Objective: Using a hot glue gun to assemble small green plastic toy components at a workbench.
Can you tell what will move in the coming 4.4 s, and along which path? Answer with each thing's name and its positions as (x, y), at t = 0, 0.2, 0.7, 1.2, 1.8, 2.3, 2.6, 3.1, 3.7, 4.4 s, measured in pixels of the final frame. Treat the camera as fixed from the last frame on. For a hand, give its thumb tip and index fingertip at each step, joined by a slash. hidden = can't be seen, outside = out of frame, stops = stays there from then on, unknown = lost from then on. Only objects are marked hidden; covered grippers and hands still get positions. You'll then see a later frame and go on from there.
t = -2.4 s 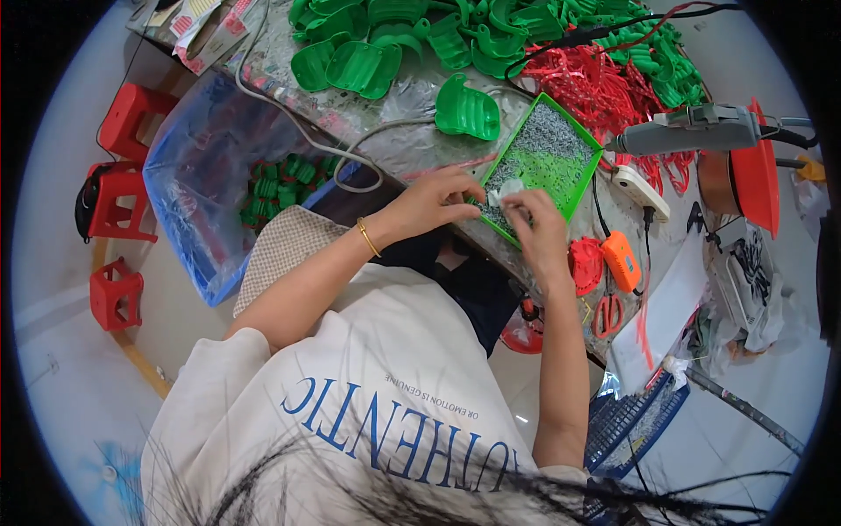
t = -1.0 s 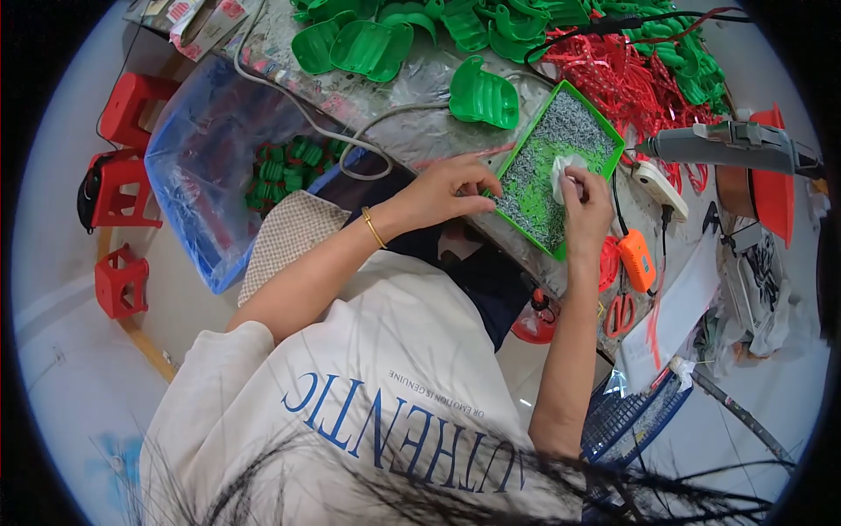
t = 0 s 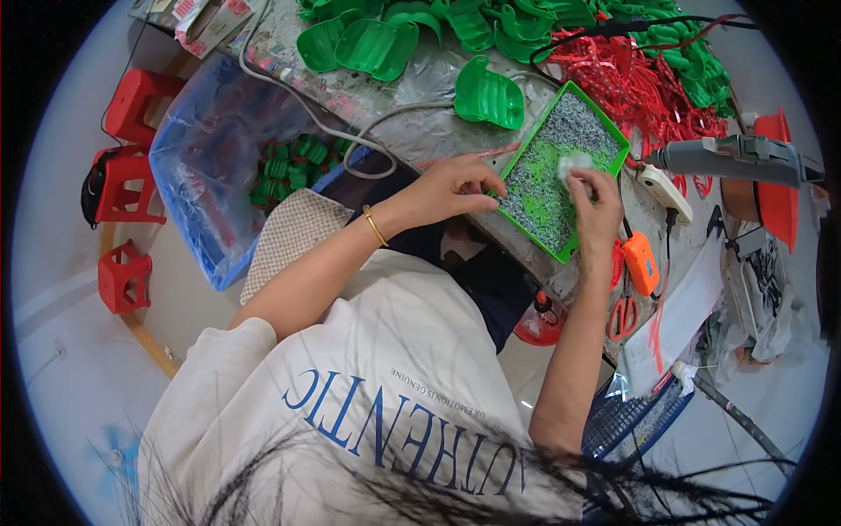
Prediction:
crumpled white tissue: (573, 167) (540, 165) (566, 172) (557, 216) (531, 207) (525, 181) (526, 183) (525, 185) (540, 159) (532, 169)
right hand: (564, 180)/(567, 173) (547, 180)/(549, 171) (568, 177)/(569, 168) (566, 229)/(563, 218) (534, 227)/(529, 217) (530, 205)/(528, 193) (525, 188)/(528, 176) (532, 207)/(530, 195) (544, 173)/(544, 164) (536, 182)/(535, 171)

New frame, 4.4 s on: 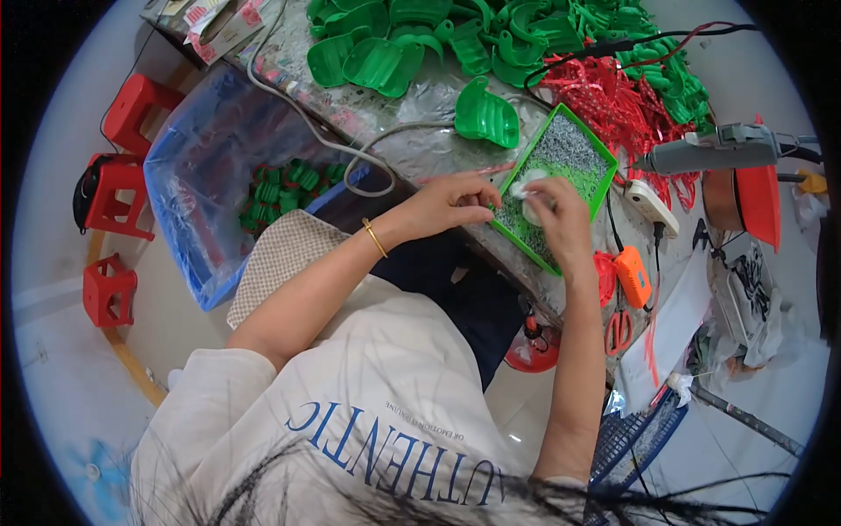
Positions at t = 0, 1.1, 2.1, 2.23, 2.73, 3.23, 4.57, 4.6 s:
crumpled white tissue: (528, 188) (533, 185) (540, 210) (523, 199) (565, 212) (545, 240) stops
right hand: (532, 201)/(531, 190) (544, 196)/(544, 187) (545, 218)/(545, 210) (522, 213)/(521, 205) (566, 236)/(565, 225) (558, 253)/(552, 240) (554, 252)/(556, 239) (551, 250)/(553, 237)

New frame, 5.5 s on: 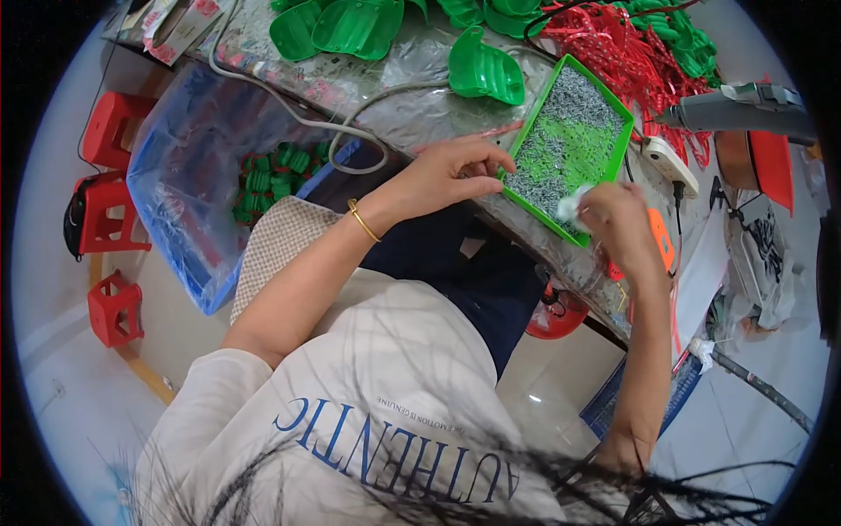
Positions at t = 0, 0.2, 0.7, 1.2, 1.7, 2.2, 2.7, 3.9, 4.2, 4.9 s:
crumpled white tissue: (572, 206) (553, 203) (540, 199) (541, 169) (528, 183) (550, 174) (568, 166) (646, 174) stops
green tray of small screws: (566, 147) (566, 147) (566, 147) (566, 147) (566, 147) (566, 147) (566, 147) (566, 146) (567, 150) (592, 215)
left hand: (495, 190)/(506, 173) (494, 190)/(505, 174) (494, 190)/(503, 174) (497, 191)/(506, 174) (496, 191)/(504, 173) (497, 191)/(500, 173) (493, 192)/(494, 174) (491, 187)/(494, 165) (499, 168)/(507, 154) (551, 167)/(549, 125)
right hand: (586, 212)/(586, 206) (573, 219)/(576, 211) (550, 212)/(552, 202) (550, 181)/(551, 166) (551, 197)/(550, 184) (556, 186)/(556, 171) (580, 170)/(574, 154) (595, 199)/(594, 198) (596, 200)/(596, 196) (624, 275)/(611, 263)

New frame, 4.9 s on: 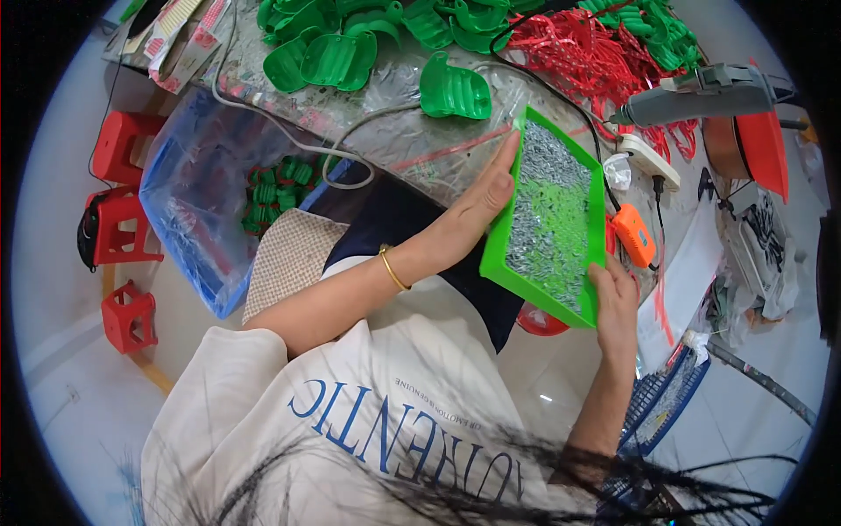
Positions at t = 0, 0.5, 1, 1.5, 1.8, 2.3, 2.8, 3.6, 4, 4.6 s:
green tray of small screws: (549, 217) (551, 222) (552, 217) (531, 206) (526, 181) (539, 160) stops
green curved plastic toy shell: (455, 89) (455, 89) (455, 89) (455, 89) (455, 89) (455, 89) (460, 107) (446, 218) (508, 230) (517, 256)
red curved plastic strip: hidden hidden hidden hidden hidden hidden hidden hidden (610, 249) (562, 244)
left hand: (505, 178)/(513, 138) (493, 186)/(509, 153) (486, 186)/(501, 150) (476, 194)/(489, 139) (460, 180)/(474, 131) (451, 129)/(451, 98) (452, 94)/(461, 75) (426, 184)/(456, 193) (479, 176)/(518, 196) (504, 195)/(537, 220)
right hand: (596, 271)/(586, 260) (593, 269)/(583, 256) (592, 265)/(581, 253) (586, 261)/(576, 243) (574, 243)/(569, 229) (569, 213)/(578, 202) (650, 161)/(651, 156) (706, 142)/(707, 141) (624, 215)/(625, 201) (547, 214)/(551, 204)

